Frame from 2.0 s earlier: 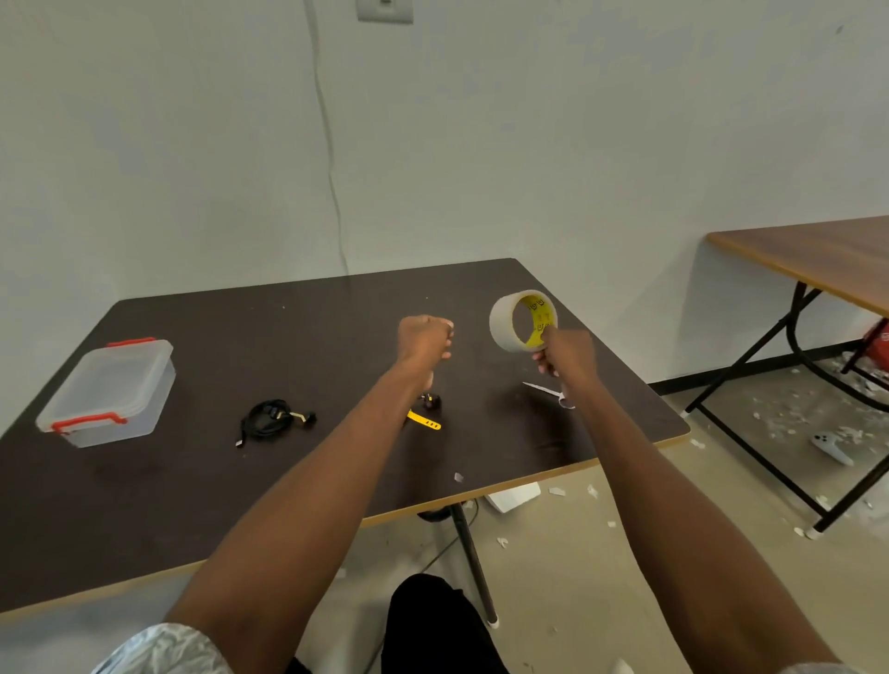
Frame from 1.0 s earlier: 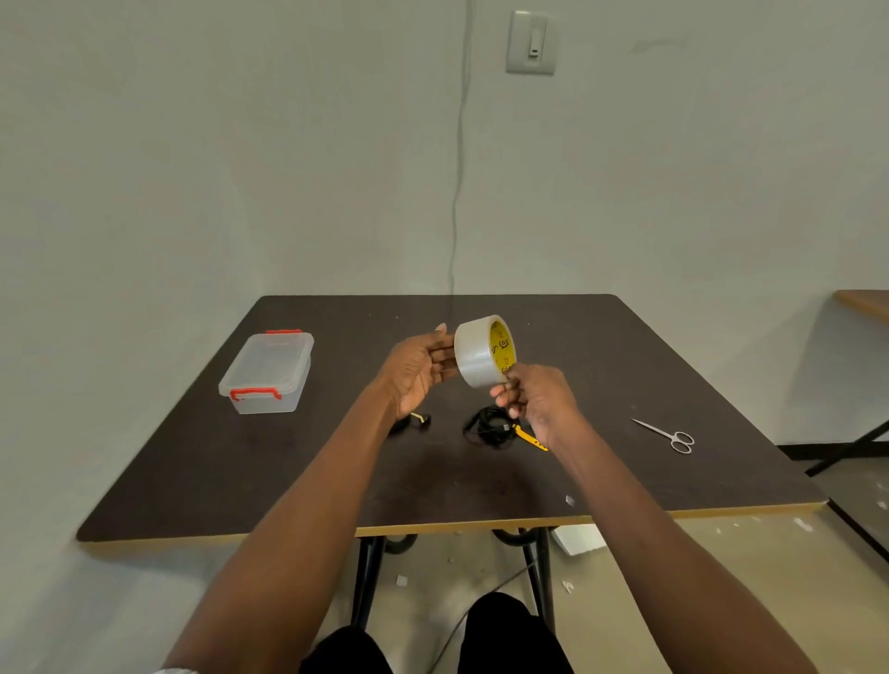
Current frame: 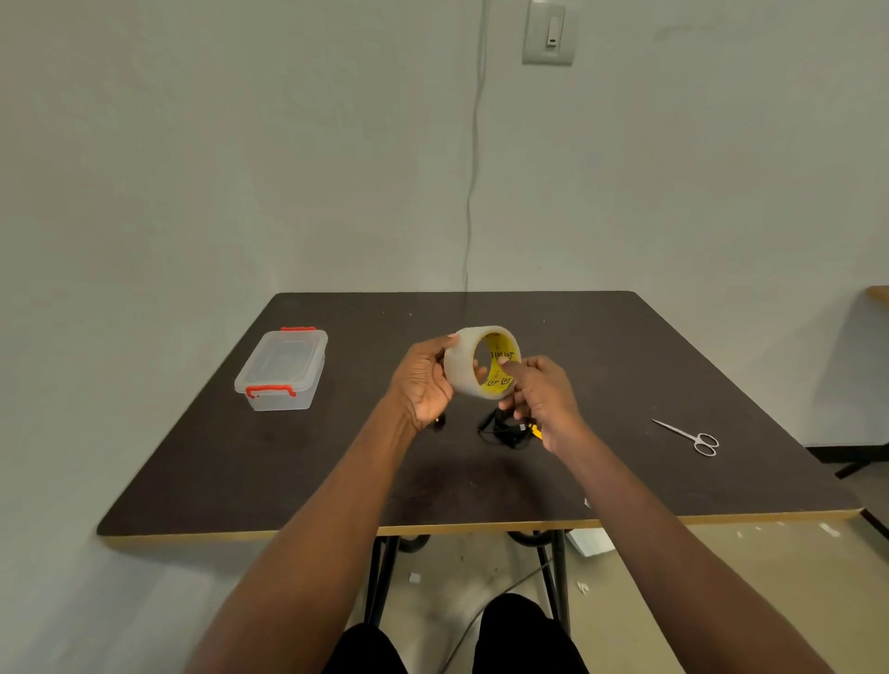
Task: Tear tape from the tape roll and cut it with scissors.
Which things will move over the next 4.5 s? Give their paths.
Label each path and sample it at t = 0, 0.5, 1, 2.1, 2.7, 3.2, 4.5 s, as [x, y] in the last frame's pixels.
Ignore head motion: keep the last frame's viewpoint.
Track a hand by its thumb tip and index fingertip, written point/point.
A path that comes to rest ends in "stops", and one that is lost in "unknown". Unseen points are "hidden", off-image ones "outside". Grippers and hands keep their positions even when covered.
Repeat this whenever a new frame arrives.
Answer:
clear tape roll with yellow core: [482, 361] [494, 356] [495, 350] [472, 367] [468, 371] [464, 369] [466, 378]
left hand: [459, 345]/[468, 342] [467, 338]/[481, 340] [479, 355]/[484, 337] [490, 332]/[484, 346] [470, 341]/[479, 352] [469, 337]/[481, 346] [462, 358]/[475, 355]
right hand: [501, 362]/[511, 373] [515, 388]/[503, 394] [514, 379]/[501, 387] [493, 342]/[493, 347] [488, 348]/[495, 357] [477, 351]/[479, 348] [476, 353]/[462, 337]

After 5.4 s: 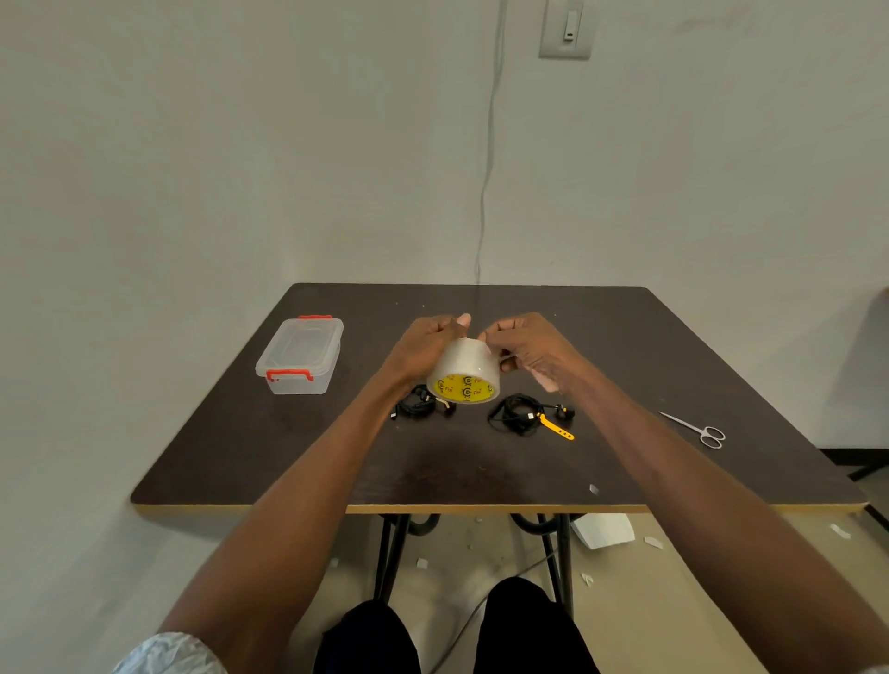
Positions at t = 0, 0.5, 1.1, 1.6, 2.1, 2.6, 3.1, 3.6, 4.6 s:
clear tape roll with yellow core: [464, 372] [460, 376] [460, 386] [483, 352] [499, 341] [527, 351] [576, 362] [605, 374] [625, 369]
left hand: [469, 319]/[454, 346] [475, 315]/[455, 357] [479, 326]/[460, 358] [456, 305]/[466, 320] [485, 320]/[481, 311] [502, 327]/[508, 335] [546, 351]/[547, 353] [566, 361]/[572, 365] [586, 347]/[590, 352]
right hand: [483, 345]/[480, 348] [474, 352]/[478, 359] [486, 373]/[471, 371] [494, 338]/[489, 335] [497, 329]/[497, 335] [526, 341]/[522, 336] [573, 343]/[566, 350] [599, 356]/[591, 362] [683, 379]/[682, 387]

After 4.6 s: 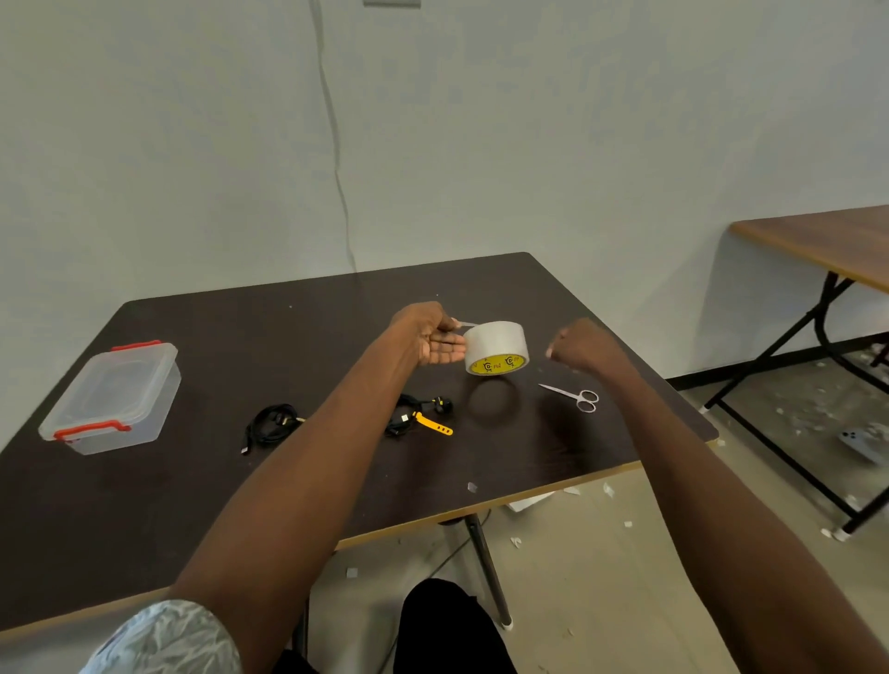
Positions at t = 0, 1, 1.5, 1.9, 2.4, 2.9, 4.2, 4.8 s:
clear tape roll with yellow core: [496, 349] [506, 355] [502, 351] [494, 344] [482, 342] [485, 337] [472, 349] [474, 349]
small silver scissors: [574, 397] [577, 396] [577, 404] [559, 366] [524, 315] [478, 332] [484, 315] [486, 294]
left hand: [454, 332]/[460, 336] [464, 336]/[473, 342] [453, 335]/[466, 338] [451, 332]/[465, 336] [443, 336]/[453, 340] [445, 333]/[454, 334] [420, 339]/[432, 343] [421, 336]/[432, 340]
right hand: [555, 348]/[556, 356] [571, 409]/[595, 402] [574, 421]/[593, 411] [566, 380]/[558, 383] [536, 331]/[509, 324] [483, 341]/[480, 344] [485, 349]/[496, 325] [475, 288]/[475, 296]

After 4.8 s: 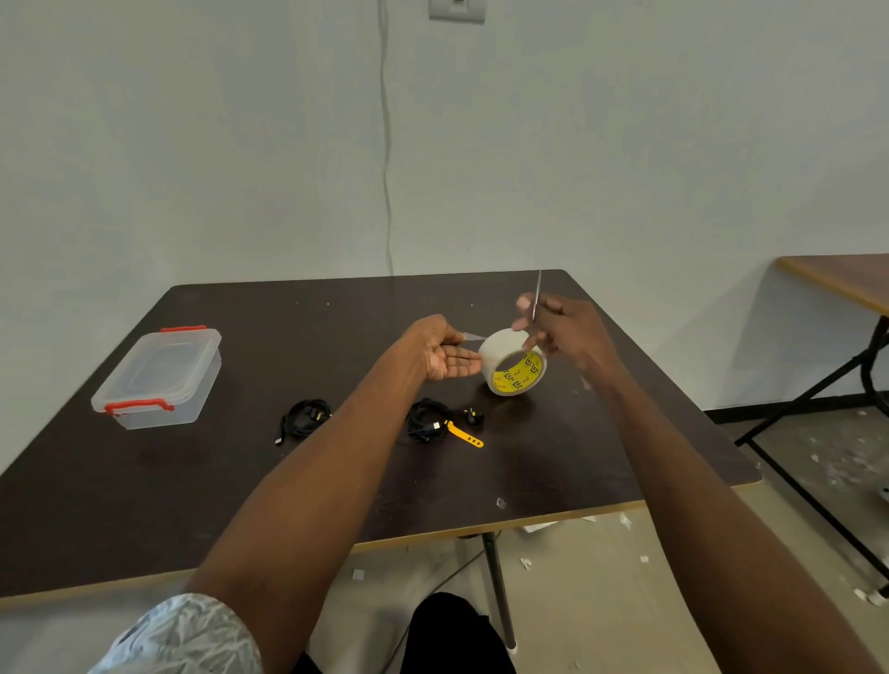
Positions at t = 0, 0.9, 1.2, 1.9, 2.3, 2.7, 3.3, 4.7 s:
small silver scissors: [535, 308] [479, 372] [483, 358] [486, 353] [483, 352] [480, 354] [483, 358] [480, 345]
right hand: [520, 302]/[517, 309] [472, 350]/[469, 380] [487, 335]/[467, 370] [485, 339]/[470, 355] [480, 337]/[469, 357] [474, 338]/[470, 357] [471, 347]/[465, 365] [481, 323]/[464, 356]

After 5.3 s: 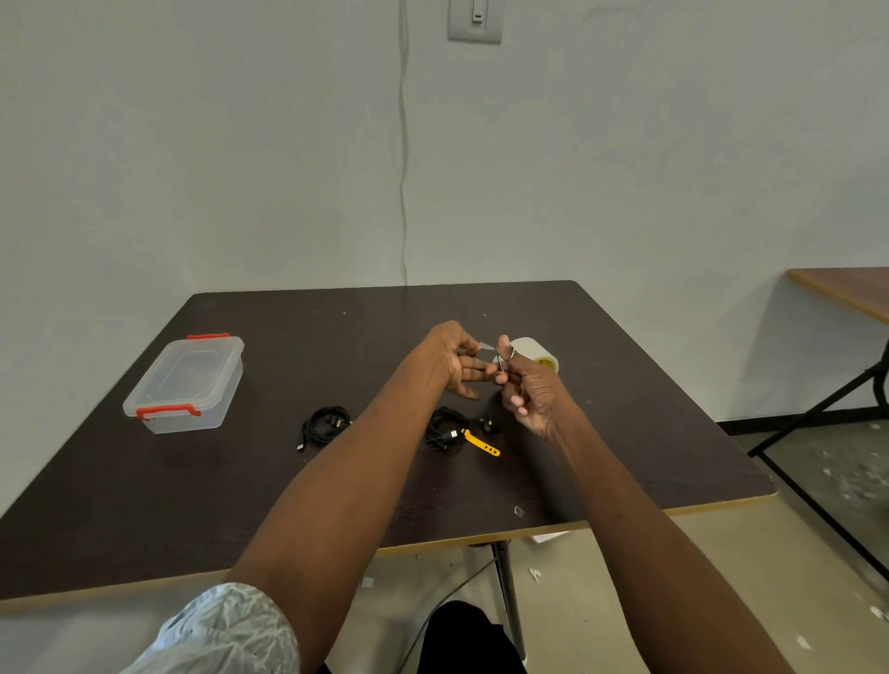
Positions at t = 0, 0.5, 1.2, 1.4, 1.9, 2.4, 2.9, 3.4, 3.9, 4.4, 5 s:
clear tape roll with yellow core: [535, 356] [535, 356] [535, 356] [535, 356] [535, 356] [529, 374] [525, 375] [526, 376] [527, 376] [525, 375] [517, 372]
small silver scissors: [503, 359] [504, 364] [565, 428] [559, 422] [564, 438] stops
small piece of clear tape: hidden [480, 342] [483, 335] [483, 339] [483, 344] [477, 348] [474, 350] [470, 346] [471, 347] [471, 348] [444, 345]
left hand: [475, 353]/[484, 356] [469, 351]/[482, 355] [473, 347]/[482, 346] [471, 351]/[479, 349] [474, 357]/[482, 357] [470, 360]/[479, 358] [470, 363]/[481, 360] [468, 362]/[477, 360] [468, 361]/[477, 359] [470, 362]/[479, 361] [445, 358]/[453, 356]
right hand: [500, 342]/[495, 371] [499, 344]/[490, 375] [572, 423]/[573, 417] [569, 437]/[569, 431] [565, 416]/[569, 424] [539, 383]/[541, 386] [555, 378]/[548, 377] [558, 380]/[565, 363] [556, 379]/[570, 360] [556, 377]/[565, 359] [544, 350]/[546, 363]

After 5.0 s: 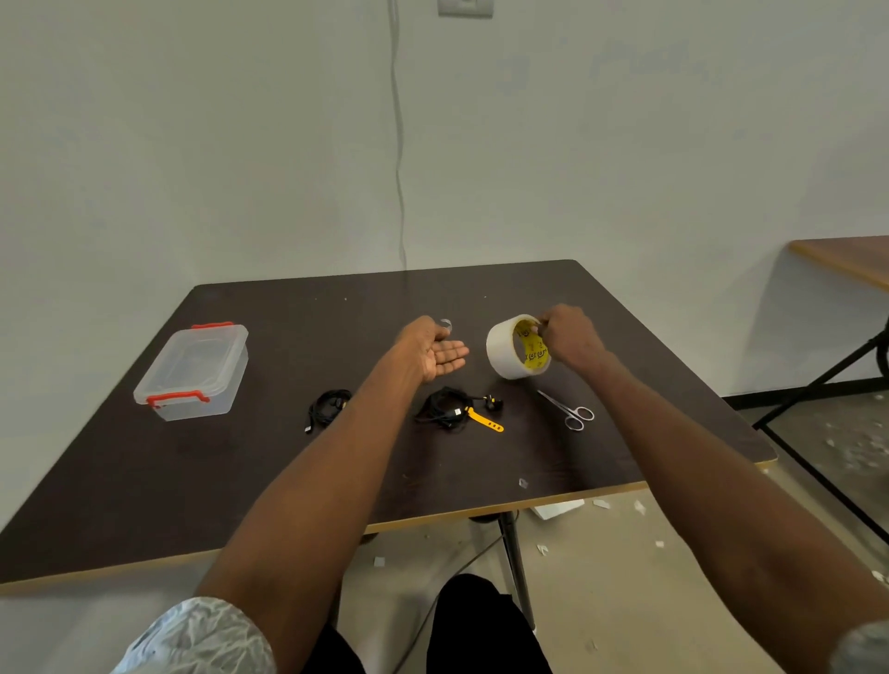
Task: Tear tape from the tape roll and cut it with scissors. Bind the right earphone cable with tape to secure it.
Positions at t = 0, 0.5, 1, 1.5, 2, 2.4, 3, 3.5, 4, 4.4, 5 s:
clear tape roll with yellow core: [518, 347] [504, 351] [495, 366] stops
coiled black earphones with yellow strap: [454, 409] [454, 409] [454, 409] [454, 409] [454, 409] [454, 409] [440, 408] [436, 401] [431, 380] [415, 342] [395, 343]
small piece of clear tape: [446, 325] [418, 335] [423, 343] [425, 354] [423, 376] [427, 376] [416, 371] [418, 383] [416, 358] [400, 317] [410, 312]
left hand: [447, 338]/[455, 336] [417, 351]/[426, 348] [421, 345]/[421, 347] [415, 360]/[421, 360] [410, 379]/[421, 381] [414, 384]/[422, 383] [415, 379]/[418, 377] [416, 390]/[413, 386] [416, 365]/[413, 362] [404, 325]/[406, 321] [412, 316]/[406, 314]
right hand: [544, 327]/[547, 341] [515, 328]/[526, 331] [462, 313]/[481, 335] [427, 354]/[426, 359] [435, 374]/[432, 377] [465, 385]/[465, 385] [448, 387]/[457, 386] [427, 385]/[435, 377] [428, 370]/[433, 360] [422, 328]/[437, 332] [403, 305]/[416, 315]

